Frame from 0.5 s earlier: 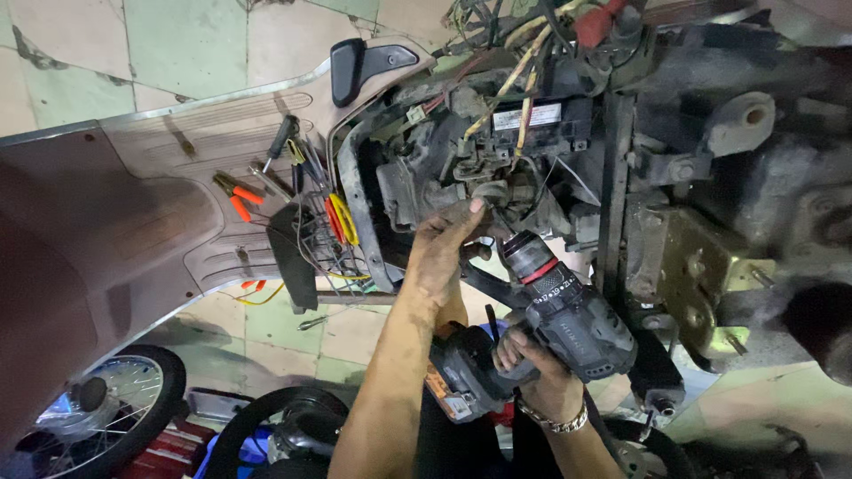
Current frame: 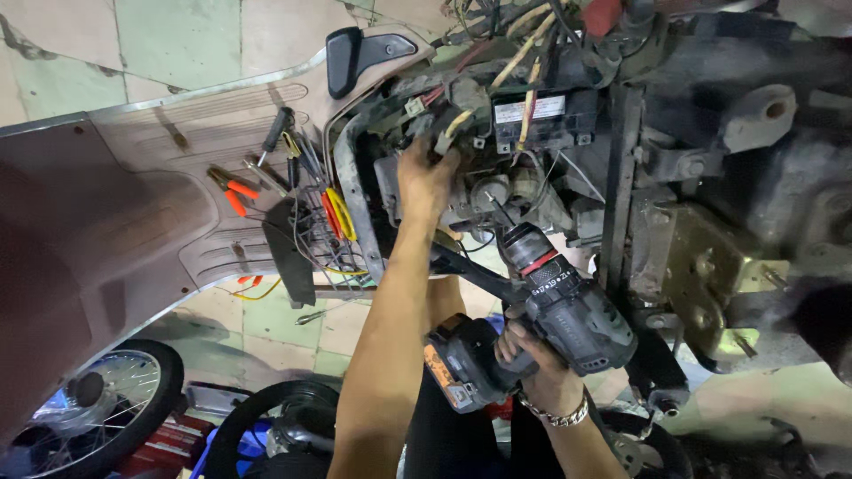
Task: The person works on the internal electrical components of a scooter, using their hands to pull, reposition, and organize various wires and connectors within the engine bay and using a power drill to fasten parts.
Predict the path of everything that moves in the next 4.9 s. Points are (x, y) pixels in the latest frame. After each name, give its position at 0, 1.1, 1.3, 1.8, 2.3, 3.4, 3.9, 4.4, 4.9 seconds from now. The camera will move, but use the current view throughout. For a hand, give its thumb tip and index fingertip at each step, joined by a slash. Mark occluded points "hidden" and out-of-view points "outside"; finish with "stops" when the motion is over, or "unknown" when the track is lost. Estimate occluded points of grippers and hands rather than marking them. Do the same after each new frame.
gray and black cordless power drill: (556, 311) (536, 273) (532, 265) (506, 245) (516, 238) (575, 297) (590, 296) (592, 297) (582, 297)
left hand: (460, 150)/(451, 126) (486, 160)/(480, 147) (484, 158)/(477, 143) (487, 153)/(479, 142) (493, 157)/(479, 162) (489, 139)/(484, 129) (491, 136)/(483, 122) (484, 133)/(493, 145) (482, 130)/(490, 138)
right hand: (525, 341)/(518, 318) (497, 288)/(499, 271) (489, 275)/(499, 254) (471, 245)/(486, 234) (477, 236)/(504, 216) (529, 307)/(533, 326) (548, 314)/(550, 320) (553, 322)/(556, 297) (546, 319)/(549, 310)

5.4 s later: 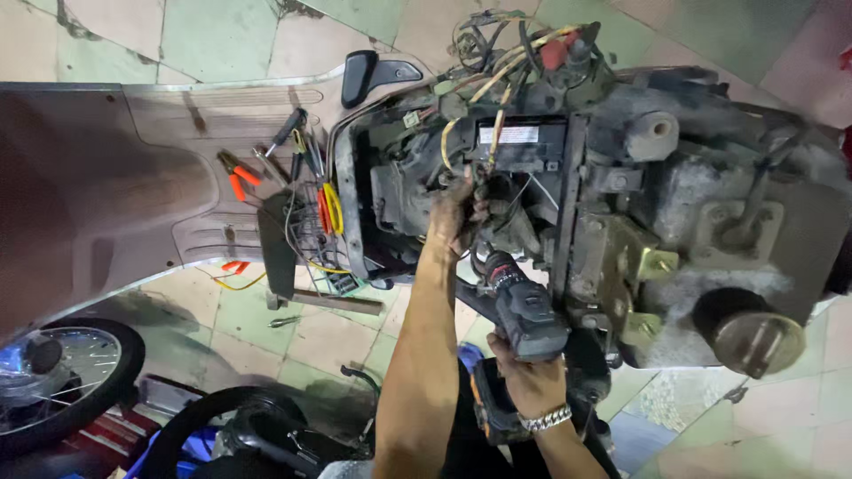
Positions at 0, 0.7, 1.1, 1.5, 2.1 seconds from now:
gray and black cordless power drill: (522, 322) (524, 325) (524, 326) (479, 323) (261, 165)
left hand: (467, 172)/(473, 185) (463, 170)/(464, 163) (469, 168)/(470, 180) (461, 396)/(424, 327) (297, 205)/(271, 207)
right hand: (492, 339)/(496, 338) (497, 344)/(507, 328) (496, 349)/(505, 342) (449, 351)/(451, 344) (450, 204)/(460, 185)

